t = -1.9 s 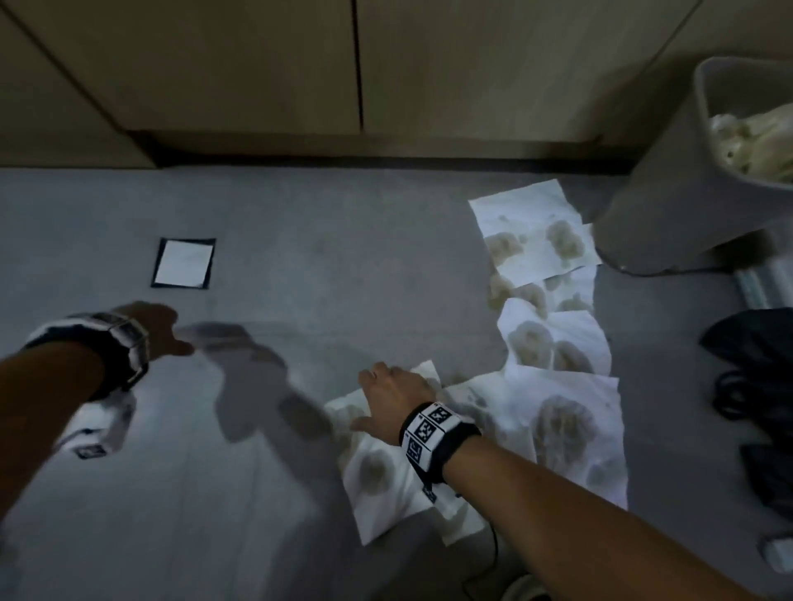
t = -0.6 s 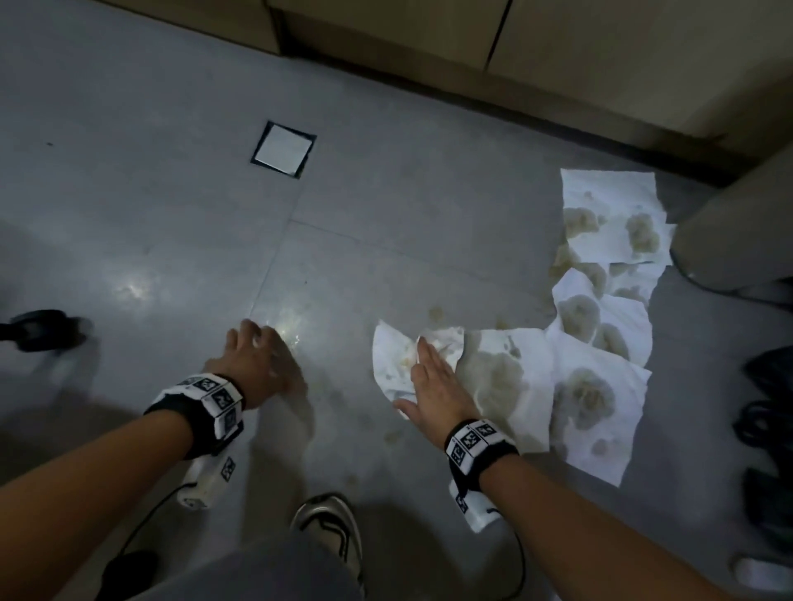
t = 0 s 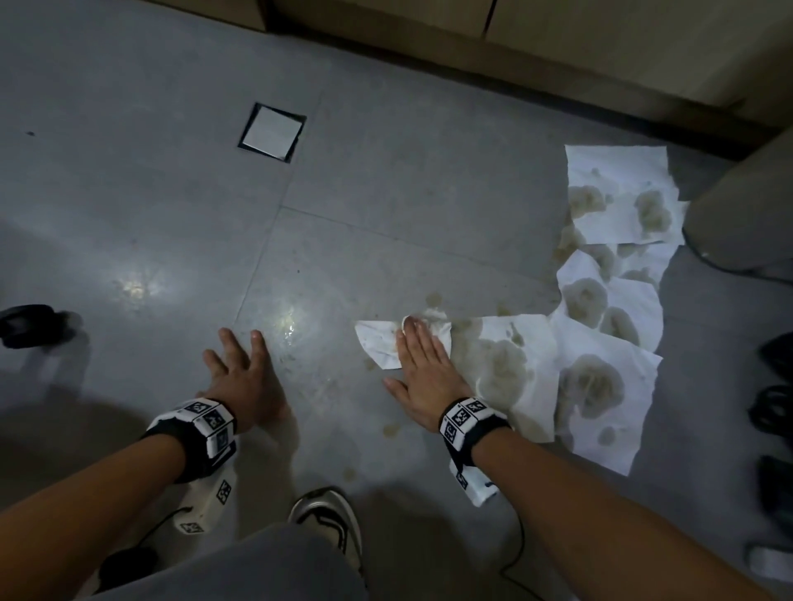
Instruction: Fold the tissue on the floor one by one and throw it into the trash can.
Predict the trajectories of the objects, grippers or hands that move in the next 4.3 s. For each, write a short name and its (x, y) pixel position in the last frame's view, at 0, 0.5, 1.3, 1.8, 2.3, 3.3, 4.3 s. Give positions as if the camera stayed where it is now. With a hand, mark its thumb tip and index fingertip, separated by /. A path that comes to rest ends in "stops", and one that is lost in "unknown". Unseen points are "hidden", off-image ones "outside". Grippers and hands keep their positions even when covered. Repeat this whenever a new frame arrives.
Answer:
stained white tissue: (400, 342) (438, 291) (368, 327) (368, 345) (391, 354) (400, 356) (391, 410)
left hand: (282, 399)/(254, 337) (292, 410)/(256, 335) (282, 411)/(250, 335) (287, 408)/(255, 336) (289, 406)/(253, 334) (178, 388)/(170, 338) (260, 422)/(252, 339)
right hand: (387, 377)/(403, 331) (420, 320)/(434, 288) (345, 372)/(364, 322) (351, 397)/(361, 345) (374, 396)/(382, 352) (396, 394)/(385, 356) (354, 455)/(380, 407)

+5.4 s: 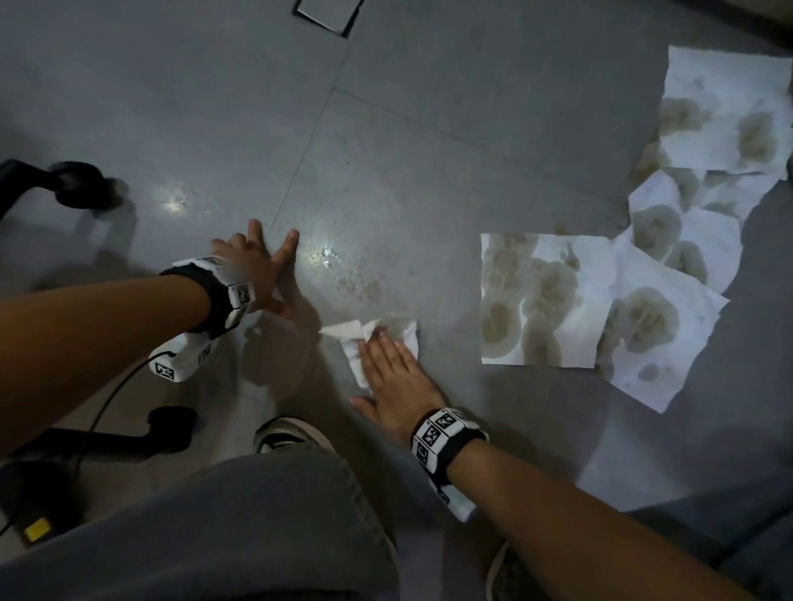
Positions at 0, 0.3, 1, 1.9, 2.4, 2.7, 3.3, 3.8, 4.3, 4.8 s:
stained white tissue: (374, 340) (377, 305) (353, 247) (397, 231) (386, 234) (347, 220) (376, 189) (413, 205) (433, 245) (352, 273)
left hand: (300, 312)/(297, 225) (291, 313)/(295, 226) (288, 311)/(252, 219) (285, 318)/(251, 221) (286, 317)/(250, 221) (286, 318)/(253, 221) (285, 319)/(254, 222) (285, 318)/(252, 220) (293, 313)/(252, 222) (286, 315)/(256, 217)
right hand: (351, 395)/(366, 341) (345, 359)/(365, 307) (316, 298)/(338, 248) (346, 272)/(377, 228) (339, 278)/(371, 233) (309, 275)/(334, 224) (337, 235)/(364, 190) (366, 245)/(400, 203) (390, 289)/(423, 245) (331, 330)/(345, 278)

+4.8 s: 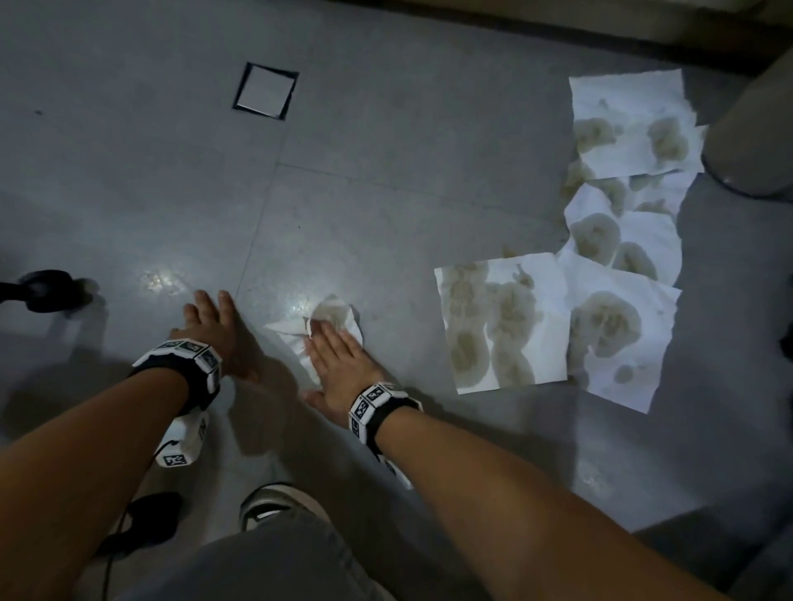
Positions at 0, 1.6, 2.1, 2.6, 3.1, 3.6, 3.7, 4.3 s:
stained white tissue: (322, 327) (543, 115) outside outside stops
stained white tissue: (504, 322) (504, 322) (504, 322) (504, 322) (504, 322) (490, 324) (482, 327) (477, 338)
left hand: (260, 381)/(220, 292) (435, 334)/(408, 254) unknown
right hand: (303, 388)/(311, 335) (599, 110)/(588, 93) outside outside (520, 231)/(517, 218) (516, 273)/(517, 271) (494, 280)/(489, 277) (494, 318)/(484, 309)

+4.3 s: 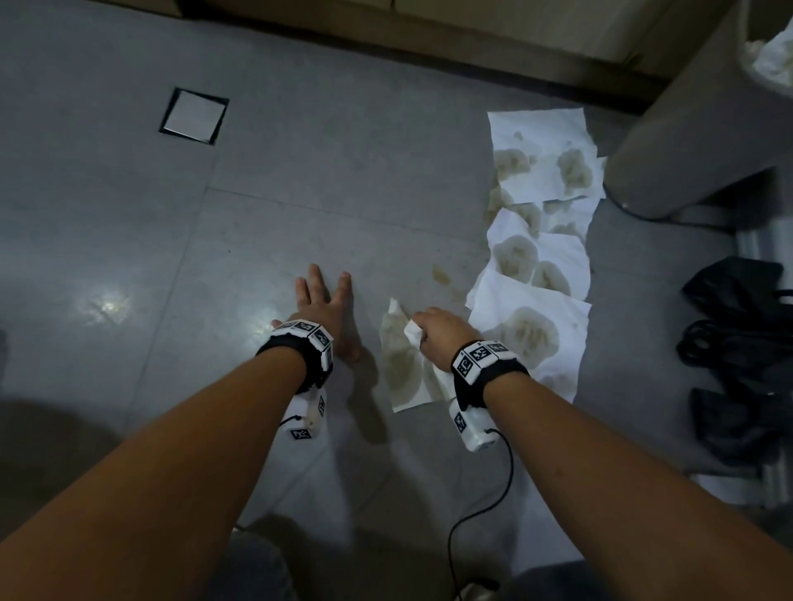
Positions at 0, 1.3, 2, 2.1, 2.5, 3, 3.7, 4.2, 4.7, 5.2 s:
stained white tissue: (409, 356) (445, 264) (413, 313) (407, 313) (423, 334) (427, 324) (398, 328) (497, 176) outside (780, 38)
left hand: (352, 365)/(343, 277) (335, 352)/(344, 278) (353, 362)/(343, 276) (344, 349)/(343, 276) (355, 361)/(342, 276) (355, 360)/(341, 274) (360, 358)/(342, 275) (354, 358)/(342, 277) (379, 329)/(343, 267) (373, 339)/(343, 306)
right hand: (424, 336)/(415, 327) (410, 303)/(439, 269) (373, 360)/(395, 321) (369, 360)/(389, 321) (385, 382)/(406, 346) (390, 376)/(412, 337) (397, 355)/(387, 334) (549, 142)/(526, 149) outside (746, 12)/outside

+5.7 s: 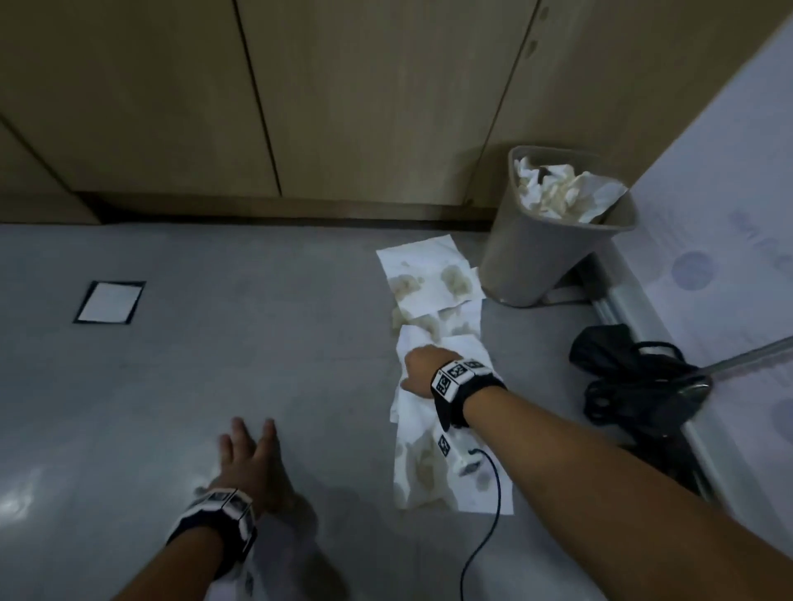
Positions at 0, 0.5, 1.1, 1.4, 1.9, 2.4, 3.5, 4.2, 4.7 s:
stained white tissue: (440, 456) (419, 444) (427, 449) (438, 460) (409, 488) (410, 471) (370, 389) (353, 391) (345, 430)
left hand: (294, 499)/(269, 420) (286, 518)/(268, 426) (287, 519)/(264, 425) (288, 515)/(264, 425) (286, 516)/(263, 425) (288, 513)/(262, 425) (262, 516)/(264, 427) (265, 503)/(265, 424) (286, 502)/(264, 424)
right hand: (404, 375)/(412, 373) (406, 409)/(413, 392) (429, 442)/(427, 436) (416, 468)/(432, 446) (388, 506)/(414, 464) (405, 494)/(397, 440) (370, 414)/(362, 376) (351, 407)/(352, 367) (327, 452)/(336, 416)

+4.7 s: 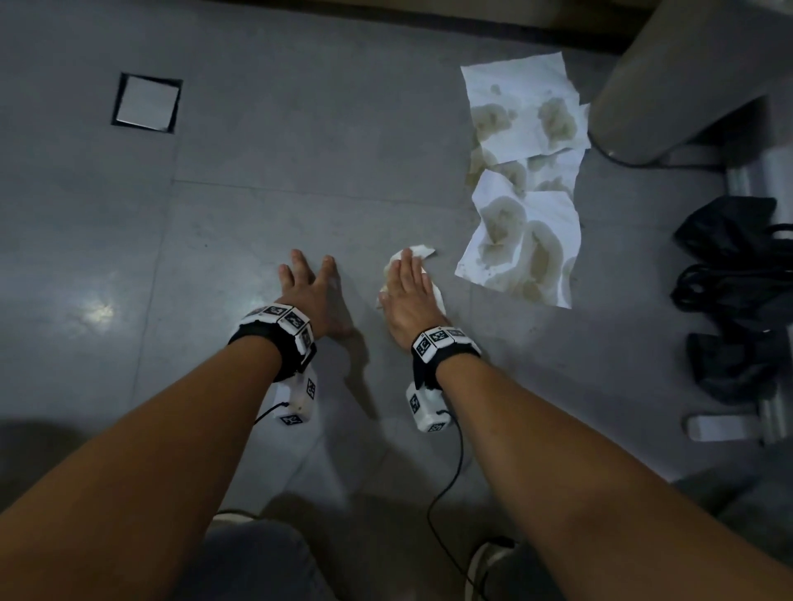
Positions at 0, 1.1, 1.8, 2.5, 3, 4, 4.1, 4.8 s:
stained white tissue: (411, 275) (457, 328) (547, 338) (565, 361) (568, 357) (504, 365) (468, 353) (400, 355)
left hand: (348, 332)/(325, 258) (334, 308)/(329, 263) (335, 308)/(326, 264) (333, 308)/(326, 264) (334, 309)/(327, 265) (295, 280)/(283, 269) (298, 281)/(285, 268) (300, 285)/(282, 268)
right hand: (390, 294)/(400, 260) (471, 356)/(458, 310) (545, 373)/(559, 326) (528, 363)/(551, 341) (556, 393)/(580, 353) (465, 372)/(487, 342) (425, 376)/(448, 337) (362, 403)/(372, 355)

